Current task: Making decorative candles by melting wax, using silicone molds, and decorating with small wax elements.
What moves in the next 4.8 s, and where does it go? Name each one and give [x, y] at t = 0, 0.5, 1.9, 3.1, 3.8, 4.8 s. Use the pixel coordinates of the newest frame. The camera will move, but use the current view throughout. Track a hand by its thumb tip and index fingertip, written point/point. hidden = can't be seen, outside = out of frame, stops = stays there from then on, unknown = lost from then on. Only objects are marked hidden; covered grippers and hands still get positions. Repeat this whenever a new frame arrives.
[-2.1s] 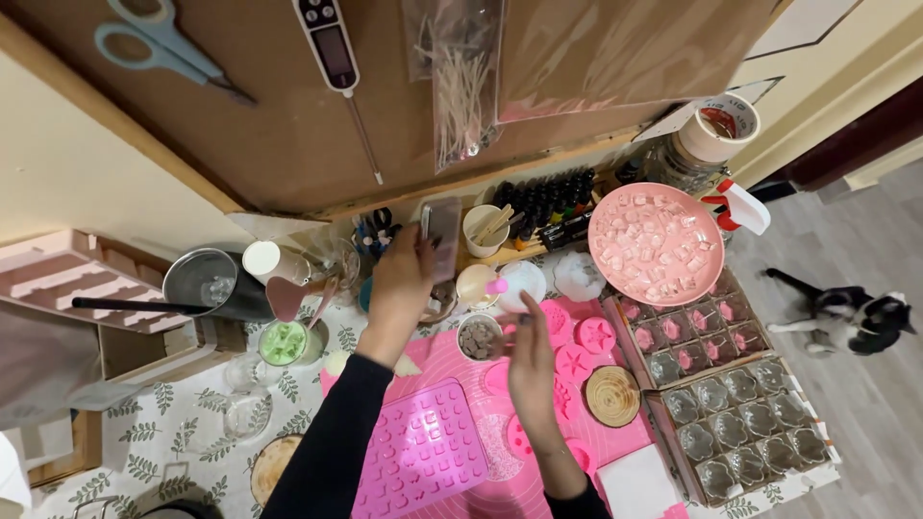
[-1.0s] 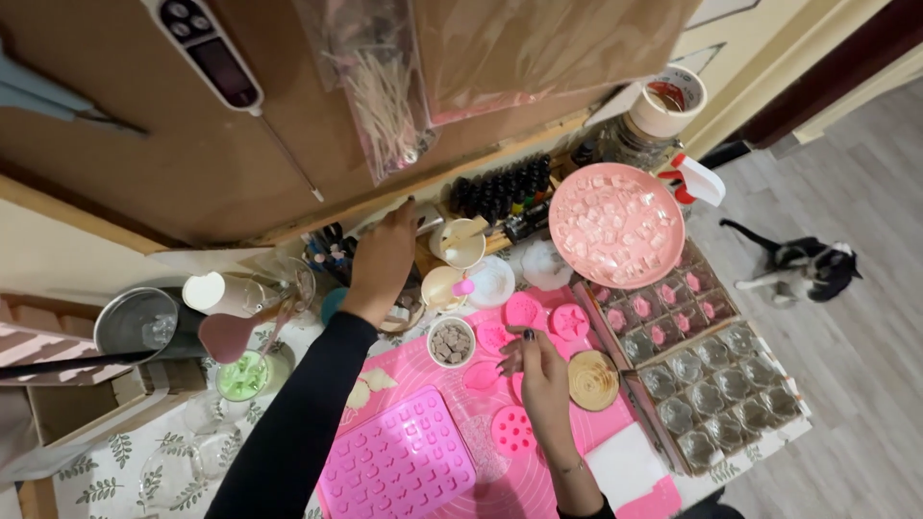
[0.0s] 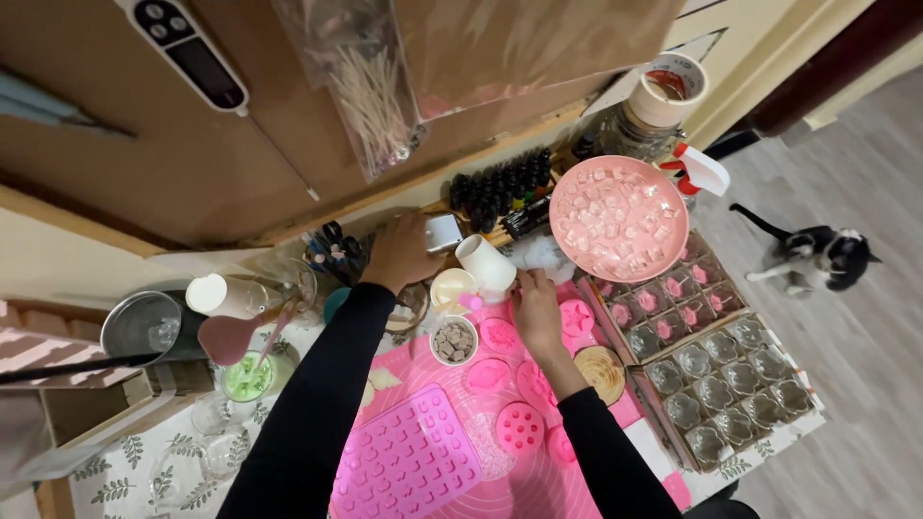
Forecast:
small silver digital scale: [437, 232] [430, 222] [421, 209] [414, 229] stops
paper cup holding wooden sticks: [486, 264] [486, 264] [457, 245] [438, 223] [452, 249] [452, 249]
left hand: [433, 258]/[424, 212] [420, 249]/[404, 232] [395, 232]/[375, 200] [421, 228]/[426, 225] [433, 384]/[428, 352] outside/[375, 509]
right hand: [516, 293]/[515, 270] [522, 293]/[522, 281] [474, 255]/[476, 245] [521, 248]/[516, 232] [553, 393]/[533, 390] outside

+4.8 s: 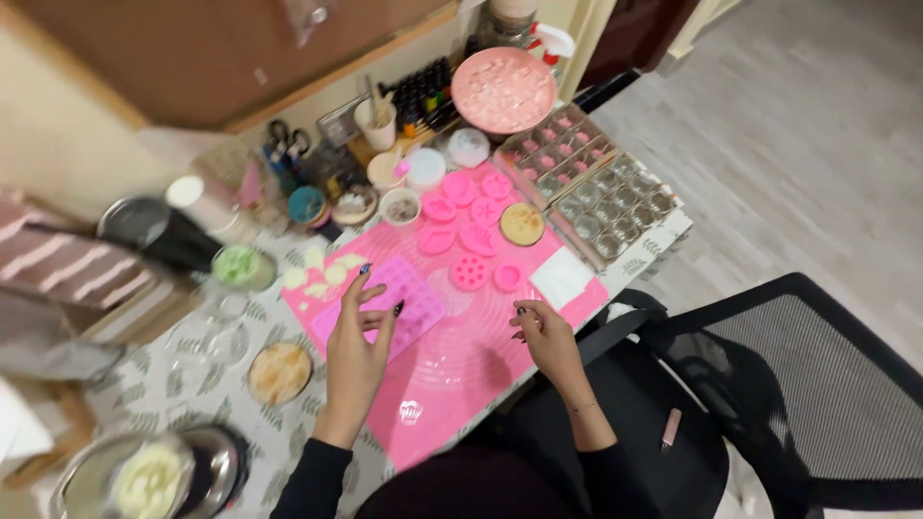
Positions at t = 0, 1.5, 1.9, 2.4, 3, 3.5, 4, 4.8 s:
left hand: [392, 314]/[368, 276] [281, 515]/[300, 499] [294, 504]/[308, 483] [326, 464]/[347, 450] [348, 424]/[344, 397] [395, 375]/[393, 350] [379, 385]/[374, 360] [345, 394]/[337, 368]
right hand: [524, 314]/[516, 304] [398, 436]/[393, 425] [413, 415]/[408, 430] [469, 395]/[454, 413] [552, 315]/[561, 292] [560, 302]/[558, 282] [553, 314]/[553, 288] [556, 302]/[555, 283]

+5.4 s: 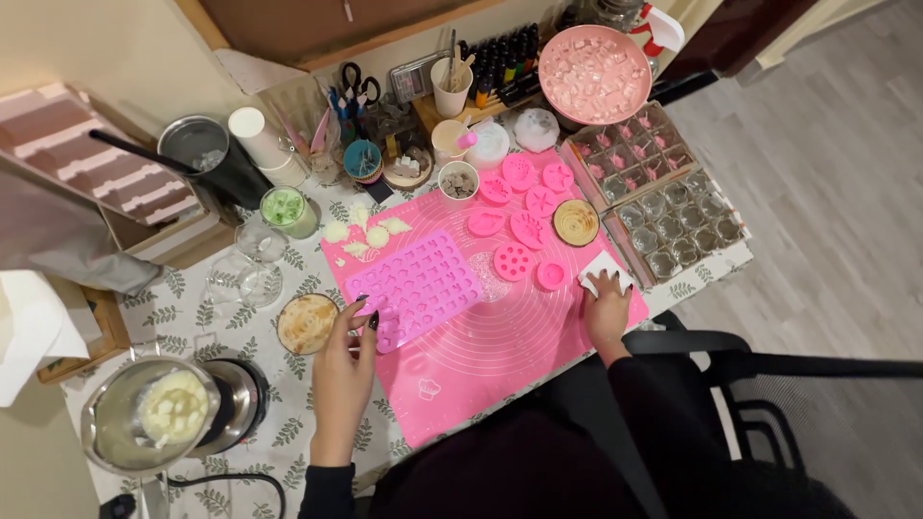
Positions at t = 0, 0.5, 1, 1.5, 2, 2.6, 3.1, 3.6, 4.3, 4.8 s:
purple-pink rectangular silicone mold: [412, 290] [412, 290] [410, 285] [411, 289] [406, 280] [407, 281] [422, 275] [439, 288] [363, 319] [189, 268]
left hand: [368, 328]/[363, 304] [369, 339]/[358, 335] [373, 328]/[363, 328] [375, 333]/[372, 336] [367, 324]/[361, 317] [373, 316]/[379, 311] [440, 300]/[414, 282] [416, 306]/[400, 294] [340, 331]/[353, 304] [259, 333]/[279, 299]
right hand: [587, 291]/[590, 272] [563, 294]/[568, 269] [453, 270]/[459, 252] [459, 257]/[459, 247] [455, 258]/[454, 249] [452, 253]/[441, 246] [445, 257]/[438, 259] [443, 281]/[431, 273] [412, 328]/[404, 302] [239, 260]/[199, 233]

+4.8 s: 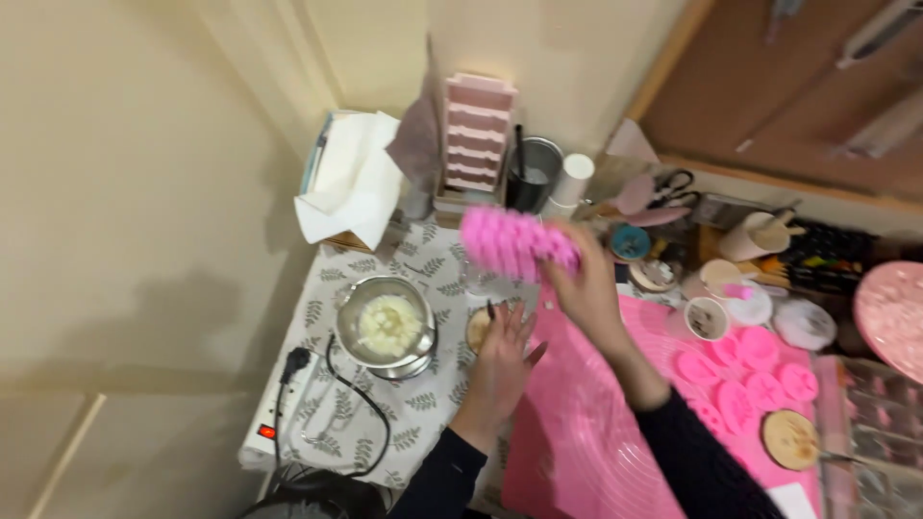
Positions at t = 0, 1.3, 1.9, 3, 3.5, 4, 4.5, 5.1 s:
purple-pink rectangular silicone mold: [519, 245] [462, 173] [456, 182] [468, 176] stops
cardboard box of pink candle glasses: [883, 411] [883, 411] [883, 411] [883, 411] [883, 411] [915, 438] [821, 422] [801, 416]
left hand: [491, 315]/[508, 300] [367, 319]/[395, 280] [359, 318]/[389, 277] [355, 325]/[373, 286] [432, 308]/[452, 310] [654, 376]/[656, 360] [663, 358]/[652, 350] [710, 370]/[694, 362]
right hand: [545, 264]/[543, 229] [467, 158]/[438, 143] [471, 183]/[457, 155] [446, 217]/[453, 220] [590, 344]/[583, 349] outside outside [904, 468]/[902, 474]

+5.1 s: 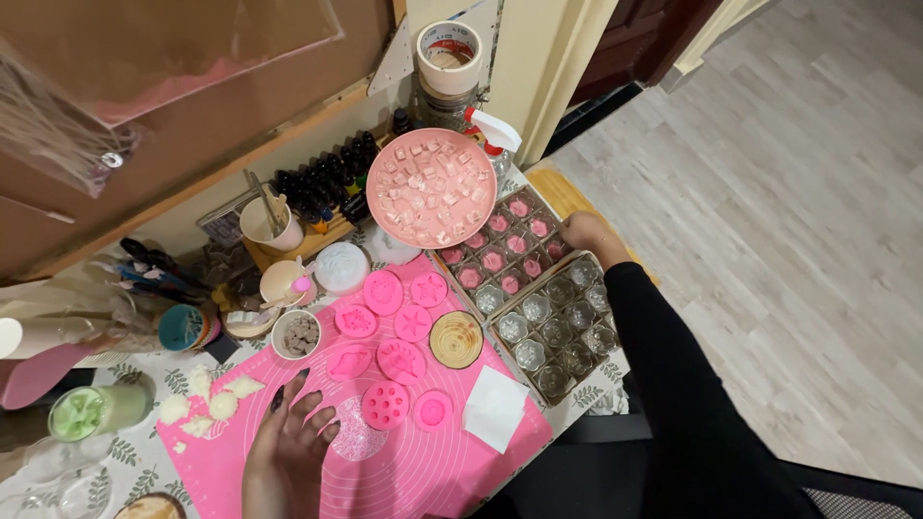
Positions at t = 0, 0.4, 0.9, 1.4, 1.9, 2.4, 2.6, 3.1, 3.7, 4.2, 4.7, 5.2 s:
cardboard box of pink candle glasses: [503, 249] [513, 242] [532, 242] [512, 376] [258, 513] [269, 492] [270, 487] [251, 504] [273, 471] stops
paper cup of brown wax pieces: [296, 334] [296, 334] [296, 334] [296, 334] [296, 334] [296, 334] [296, 334] [296, 334] [328, 302] [138, 470] outside outside
small glass with pink wax: hidden hidden hidden outside outside outside outside outside outside outside outside [188, 498]
left hand: [281, 403]/[300, 380] [278, 392]/[305, 372] [282, 396]/[311, 369] [348, 452]/[384, 440] outside/[212, 503] outside/[198, 505] outside outside outside outside outside outside
right hand: [560, 232]/[565, 234] [570, 215]/[571, 217] [601, 216]/[603, 220] [609, 361]/[602, 345] [370, 449]/[373, 443] [370, 433]/[367, 424] [371, 427]/[371, 418] [339, 463]/[335, 469] [349, 298]/[351, 298] [183, 437]/[193, 430] [183, 490]/[190, 465] [222, 488]/[235, 452]

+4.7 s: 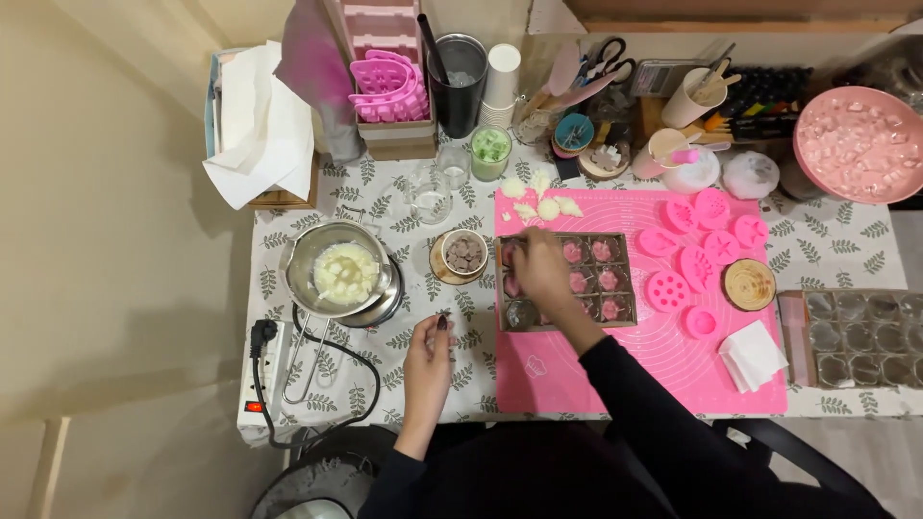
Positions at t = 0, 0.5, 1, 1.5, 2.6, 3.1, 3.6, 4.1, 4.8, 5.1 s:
small glass with pink wax: [512, 254] [510, 255] [514, 300] [498, 278] [559, 183] [543, 253] [525, 292] [529, 304] [535, 311] [534, 322]
thin metal tweezers: [717, 66] [717, 66] [717, 66] [717, 66] [708, 47] [572, 254] [560, 300] [602, 285] [602, 263] [591, 265]
left hand: [444, 328]/[443, 318] [458, 320]/[455, 304] [504, 326]/[494, 269] [511, 298]/[495, 258] [575, 221]/[561, 185] [559, 269]/[541, 235] [547, 294]/[525, 259] [559, 307]/[536, 272] [559, 327]/[547, 281] [557, 339]/[550, 295]
right hand: [511, 248]/[514, 236] [505, 269]/[528, 251] [501, 310]/[521, 283] [602, 242]/[583, 266] [720, 49]/[721, 49] [631, 281]/[610, 269] [585, 321]/[578, 302] [597, 299]/[574, 287] [596, 274]/[572, 270] [587, 273]/[567, 279]

